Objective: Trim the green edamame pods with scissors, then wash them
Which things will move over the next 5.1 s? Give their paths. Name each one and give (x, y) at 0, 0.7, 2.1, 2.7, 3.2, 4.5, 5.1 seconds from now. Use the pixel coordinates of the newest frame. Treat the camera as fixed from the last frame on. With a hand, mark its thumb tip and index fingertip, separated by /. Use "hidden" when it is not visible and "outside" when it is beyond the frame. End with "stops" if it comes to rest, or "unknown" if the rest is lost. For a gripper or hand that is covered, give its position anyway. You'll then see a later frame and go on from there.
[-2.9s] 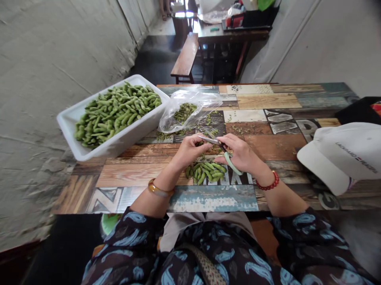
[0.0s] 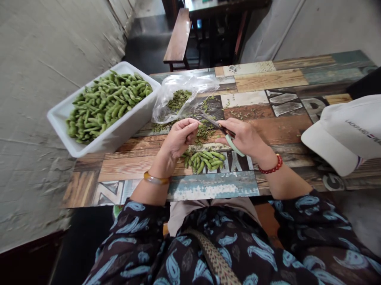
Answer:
green edamame pods: (196, 126) (205, 129) (198, 125) (197, 129) (192, 137) (192, 129) (192, 130)
left hand: (200, 125)/(198, 128) (212, 129)/(207, 133) (201, 120)/(196, 125) (207, 124)/(203, 127) (203, 123)/(198, 132) (206, 129)/(204, 128) (207, 132)/(205, 131)
right hand: (215, 140)/(214, 126) (214, 137)/(212, 124) (222, 131)/(218, 124) (212, 142)/(211, 130) (215, 136)/(216, 123) (210, 146)/(209, 130) (212, 145)/(211, 134)

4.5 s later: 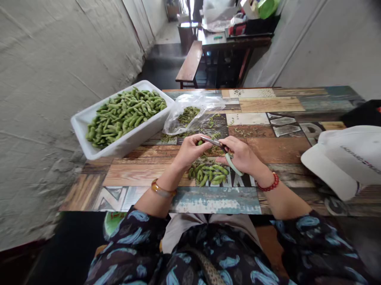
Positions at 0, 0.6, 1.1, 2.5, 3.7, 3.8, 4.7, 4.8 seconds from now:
scissors with pale green handles: (223, 148) (223, 149) (225, 151) (226, 149) (230, 143) (227, 145) (225, 147) (225, 147)
right hand: (216, 160)/(216, 144) (218, 159)/(217, 149) (221, 160)/(218, 150) (219, 157)/(218, 144) (221, 152)/(223, 137) (219, 157)/(220, 140) (218, 157)/(217, 145) (218, 158)/(217, 144)

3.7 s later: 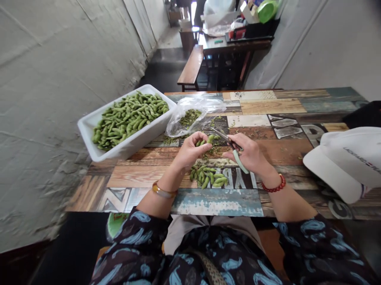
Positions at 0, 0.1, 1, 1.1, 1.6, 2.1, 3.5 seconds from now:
scissors with pale green handles: (231, 145) (228, 147) stops
green edamame pods: (206, 141) (205, 142) (203, 145) (202, 144) (204, 146) (202, 146) (200, 134)
left hand: (213, 145)/(207, 143) (214, 146)/(210, 141) (215, 146)/(213, 147) (215, 147)/(213, 147) (217, 148)/(215, 147) (216, 147)/(212, 148) (201, 135)/(199, 134)
right hand: (222, 154)/(224, 139) (220, 159)/(221, 142) (219, 159)/(218, 147) (220, 160)/(218, 146) (217, 161)/(217, 145) (218, 157)/(217, 145) (217, 157)/(218, 141)

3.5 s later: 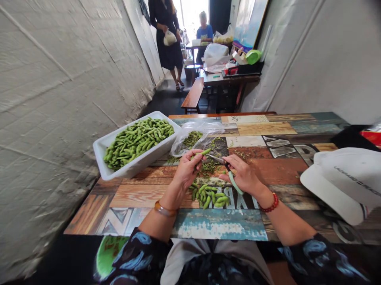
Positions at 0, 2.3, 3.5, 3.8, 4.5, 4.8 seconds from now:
scissors with pale green handles: (227, 166) (233, 168) (242, 175) (249, 190) (237, 222) (232, 219)
left hand: (204, 155)/(202, 153) (144, 129)/(148, 126) (222, 189)/(226, 187) (219, 186)/(221, 183) (225, 227)/(226, 223) (221, 221)/(222, 217)
right hand: (219, 176)/(220, 160) (225, 172)/(225, 161) (229, 173)/(229, 161) (236, 192)/(236, 178) (229, 231)/(224, 211) (223, 229)/(218, 209)

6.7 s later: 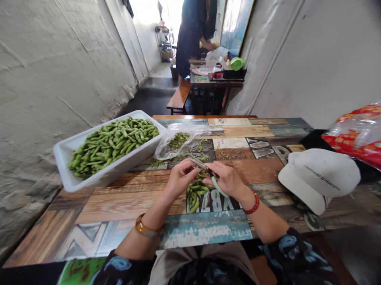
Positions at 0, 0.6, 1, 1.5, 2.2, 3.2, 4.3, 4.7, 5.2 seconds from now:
scissors with pale green handles: (210, 173) (212, 171) (213, 175) (213, 172) (219, 166) (212, 170) (212, 173) (212, 174) (216, 169)
green edamame pod: hidden hidden hidden hidden (199, 174) (190, 164) (192, 168) (193, 170) (195, 165)
left hand: (202, 170)/(201, 171) (195, 164)/(192, 162) (201, 169)/(198, 166) (194, 161)/(192, 160) (199, 176)/(202, 178) (198, 166)/(196, 155) (202, 171)/(202, 172) (202, 173)/(198, 174) (197, 165)/(196, 164)
right hand: (204, 180)/(203, 166) (203, 181)/(205, 164) (203, 183)/(204, 166) (206, 178)/(206, 166) (210, 170)/(212, 159) (207, 181)/(206, 166) (208, 182)/(205, 171) (210, 183)/(208, 175) (209, 177)/(209, 164)

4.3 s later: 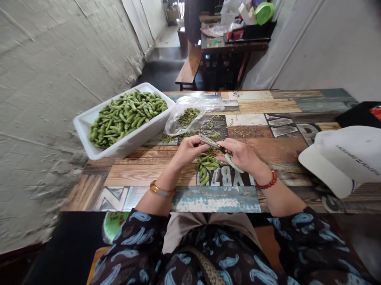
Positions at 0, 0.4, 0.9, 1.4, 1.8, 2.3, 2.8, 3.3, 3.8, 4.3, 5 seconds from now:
scissors with pale green handles: (222, 149) (222, 150) (226, 146) (220, 147) (221, 147) (228, 144) (226, 144) (225, 144) (221, 146) (221, 148) (223, 146)
green edamame pod: hidden hidden hidden hidden hidden hidden (203, 152) (202, 139) (197, 142) (198, 144) (202, 139)
left hand: (211, 146)/(211, 148) (211, 148)/(207, 150) (206, 140)/(205, 140) (210, 142)/(208, 142) (211, 143)/(207, 144) (202, 138)/(198, 139) (203, 156)/(206, 156) (205, 138)/(202, 140) (211, 144)/(208, 142) (214, 145)/(209, 144) (207, 139)/(202, 139)
right hand: (217, 158)/(215, 147) (219, 159)/(217, 151) (218, 153)/(219, 140) (212, 158)/(213, 143) (215, 156)/(215, 145) (221, 149)/(222, 138) (220, 149)/(221, 139) (218, 152)/(218, 139) (216, 157)/(214, 141) (215, 158)/(213, 144) (216, 155)/(216, 141)

